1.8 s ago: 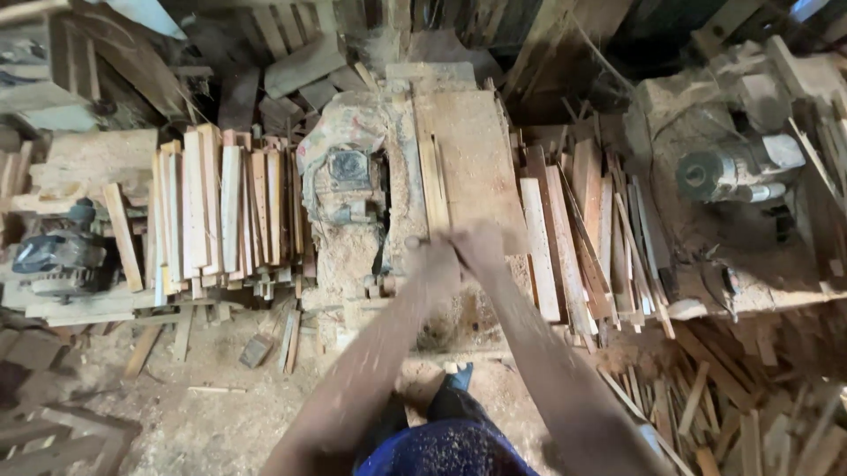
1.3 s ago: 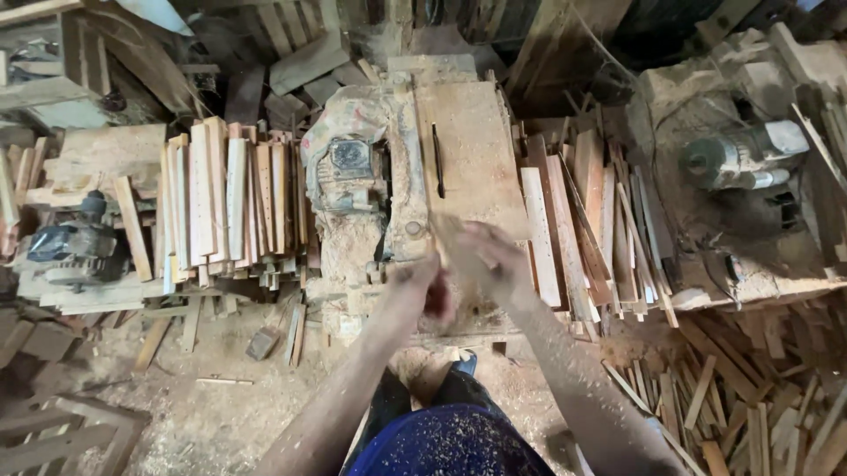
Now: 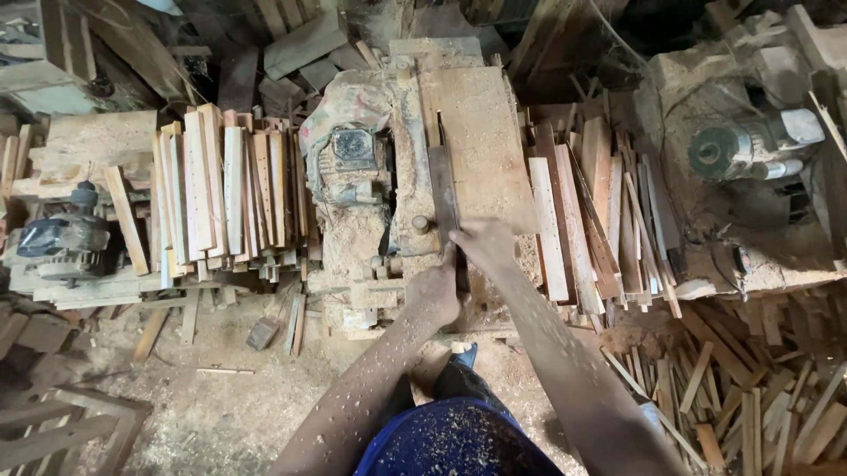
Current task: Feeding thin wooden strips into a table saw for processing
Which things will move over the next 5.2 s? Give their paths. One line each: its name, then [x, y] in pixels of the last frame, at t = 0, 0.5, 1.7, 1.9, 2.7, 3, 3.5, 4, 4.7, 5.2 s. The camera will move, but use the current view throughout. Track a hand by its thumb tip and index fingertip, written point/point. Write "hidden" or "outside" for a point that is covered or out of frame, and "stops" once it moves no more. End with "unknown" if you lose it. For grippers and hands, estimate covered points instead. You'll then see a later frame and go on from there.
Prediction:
pale wooden strip with dark face: [446, 218] [440, 178] [572, 216] [564, 204] [287, 182] [222, 181] [220, 163] [226, 178] stops
left hand: [461, 297]/[456, 261] [449, 241]/[442, 206] [556, 271]/[548, 257] [547, 260]/[546, 247] [296, 244]/[290, 235] [250, 243]/[229, 238] [240, 233]/[236, 229] [364, 228]/[361, 213] [548, 248]/[543, 233] [542, 251]/[534, 242]
right hand: [451, 230]/[455, 223] [446, 210]/[446, 208] [578, 229]/[579, 227] [545, 235]/[548, 227] [300, 216]/[314, 213] [244, 209]/[265, 206] [252, 204]/[255, 200] [369, 211]/[370, 197] [542, 243]/[548, 245] [568, 233]/[565, 241]

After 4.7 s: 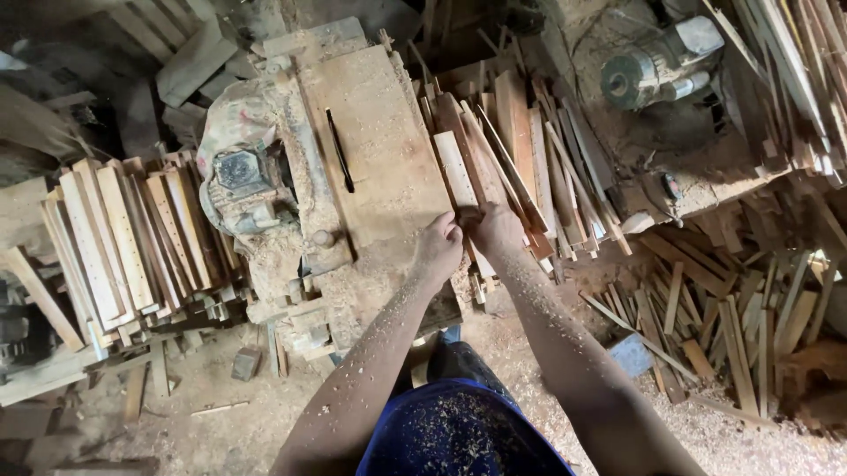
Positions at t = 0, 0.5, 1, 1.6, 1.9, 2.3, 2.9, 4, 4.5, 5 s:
white drilled strip with reddish face: [462, 198] [470, 200] [400, 254] [372, 245] [370, 230] [357, 211] [340, 175] [368, 260] [360, 242] [351, 206]
left hand: [462, 231]/[459, 213] [459, 234]/[455, 225] [404, 284]/[396, 285] [413, 341]/[364, 289] [402, 322]/[365, 273] [378, 297]/[360, 258] [353, 212]/[359, 228] [387, 327]/[361, 284] [394, 332]/[368, 276] [376, 285]/[361, 236]
right hand: [472, 219]/[480, 218] [478, 211]/[481, 217] [383, 236]/[393, 226] [376, 223]/[382, 215] [371, 210]/[376, 204] [368, 239]/[374, 230] [358, 197]/[363, 190] [374, 245]/[376, 238] [367, 223]/[369, 217] [385, 229]/[383, 225]

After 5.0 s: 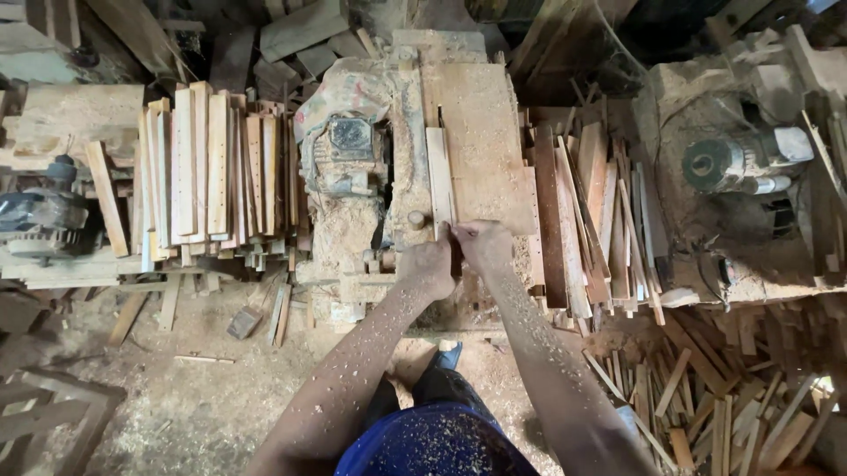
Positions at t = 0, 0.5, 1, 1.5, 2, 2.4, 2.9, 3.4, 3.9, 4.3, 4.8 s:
white drilled strip with reddish face: [442, 198] [439, 171] [479, 244] [550, 219] [403, 164] [247, 166] [215, 154] [207, 162] stops
long brown and pale drilled strip: [549, 216] [549, 216] [549, 216] [549, 216] [549, 216] [549, 216] [549, 216] [549, 216] [549, 216] [548, 205] [567, 200]
left hand: [450, 277]/[446, 228] [451, 223]/[442, 200] [492, 309]/[482, 297] [538, 275]/[531, 265] [389, 249]/[385, 240] [263, 244]/[237, 231] [232, 227]/[202, 210] [322, 229]/[314, 203] [510, 246]/[508, 218] [549, 262]/[546, 244] [574, 236]/[563, 227]
right hand: [456, 230]/[454, 226] [449, 199]/[448, 200] [494, 286]/[491, 276] [545, 253]/[543, 244] [398, 211]/[403, 202] [262, 206]/[275, 200] [233, 203]/[233, 191] [320, 209]/[320, 187] [515, 220]/[521, 206] [551, 256]/[551, 247] [569, 248]/[556, 255]

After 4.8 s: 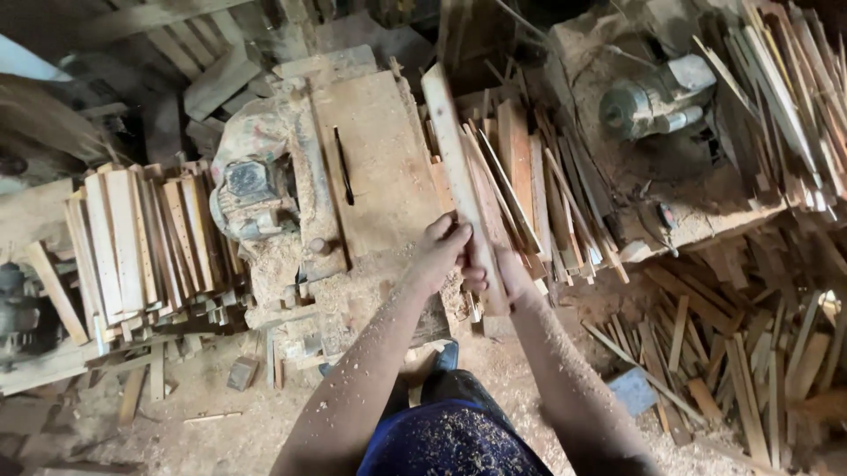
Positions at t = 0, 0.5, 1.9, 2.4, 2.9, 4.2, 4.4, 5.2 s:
long brown and pale drilled strip: [464, 192] [423, 266] [366, 274] [360, 253] [359, 219] [351, 191] [373, 285] [368, 277]
left hand: [470, 228]/[466, 220] [426, 278]/[420, 278] [404, 397]/[365, 321] [373, 364]/[357, 297] [365, 322]/[354, 265] [342, 319]/[342, 293] [374, 373]/[379, 356] [405, 406]/[367, 324]
right hand: [478, 238]/[467, 248] [408, 234]/[411, 227] [363, 238]/[366, 232] [356, 220]/[361, 214] [382, 247]/[384, 241] [341, 240]/[349, 244] [375, 255]/[378, 255] [364, 244]/[371, 237]

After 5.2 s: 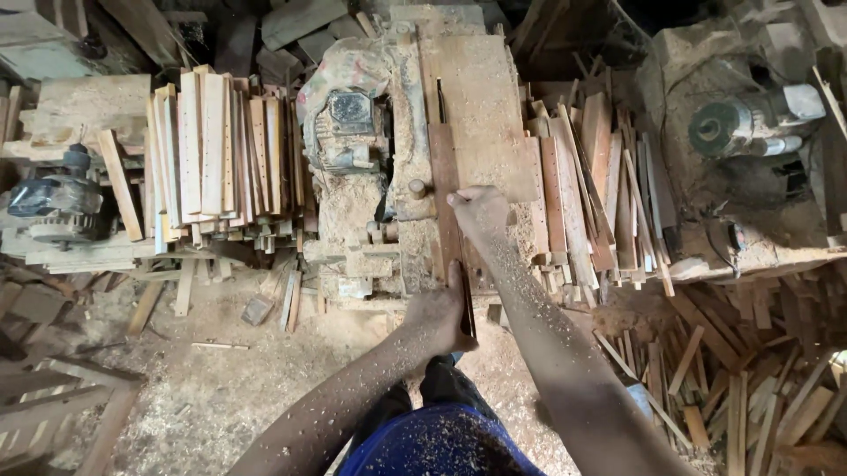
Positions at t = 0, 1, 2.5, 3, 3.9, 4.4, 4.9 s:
long brown and pale drilled strip: [449, 227] [440, 164] [536, 179] [512, 135] [165, 123] [164, 135] [164, 135]
thin wooden offcut: hidden hidden [587, 162] [616, 167] stops
left hand: [480, 352]/[453, 269] [443, 247]/[439, 199] [532, 274]/[518, 253] [506, 253]/[481, 227] [173, 201]/[167, 187] [204, 179]/[193, 158] [409, 177]/[411, 156]
right hand: [445, 197]/[451, 192] [443, 203]/[444, 200] [585, 199]/[593, 193] [487, 207]/[491, 206] [179, 174]/[182, 167] [216, 173]/[218, 150] [412, 162]/[425, 143]

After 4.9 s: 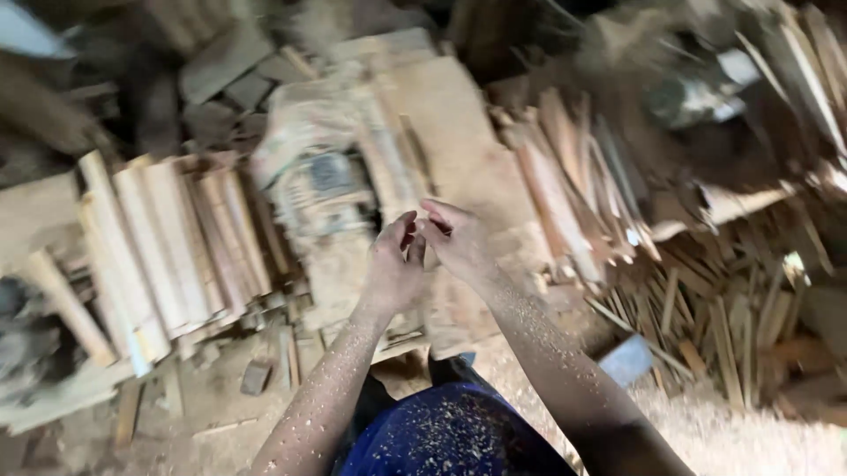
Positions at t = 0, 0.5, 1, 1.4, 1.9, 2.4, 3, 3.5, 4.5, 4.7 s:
short orange-pink drilled strip: hidden [536, 193] [538, 199] [507, 186] [505, 186] [247, 235] [77, 275] [77, 295] hidden hidden
short pink drilled strip: hidden [536, 196] [542, 194] [525, 196] [530, 164] [277, 211] [106, 264] [156, 232] hidden hidden
left hand: [420, 237]/[415, 213] [561, 220]/[555, 207] [560, 196]/[546, 203] [517, 190]/[510, 196] [513, 201]/[504, 198] [257, 259]/[249, 241] [91, 300]/[85, 288] [152, 266]/[139, 255] [547, 223]/[541, 209] [554, 221]/[543, 211]
right hand: [416, 219]/[423, 195] [538, 214]/[545, 205] [550, 199]/[543, 201] [533, 239]/[531, 233] [532, 207]/[532, 206] [299, 267]/[307, 253] [123, 304]/[139, 285] [173, 274]/[175, 248] [540, 215]/[539, 209] [549, 235]/[561, 220]

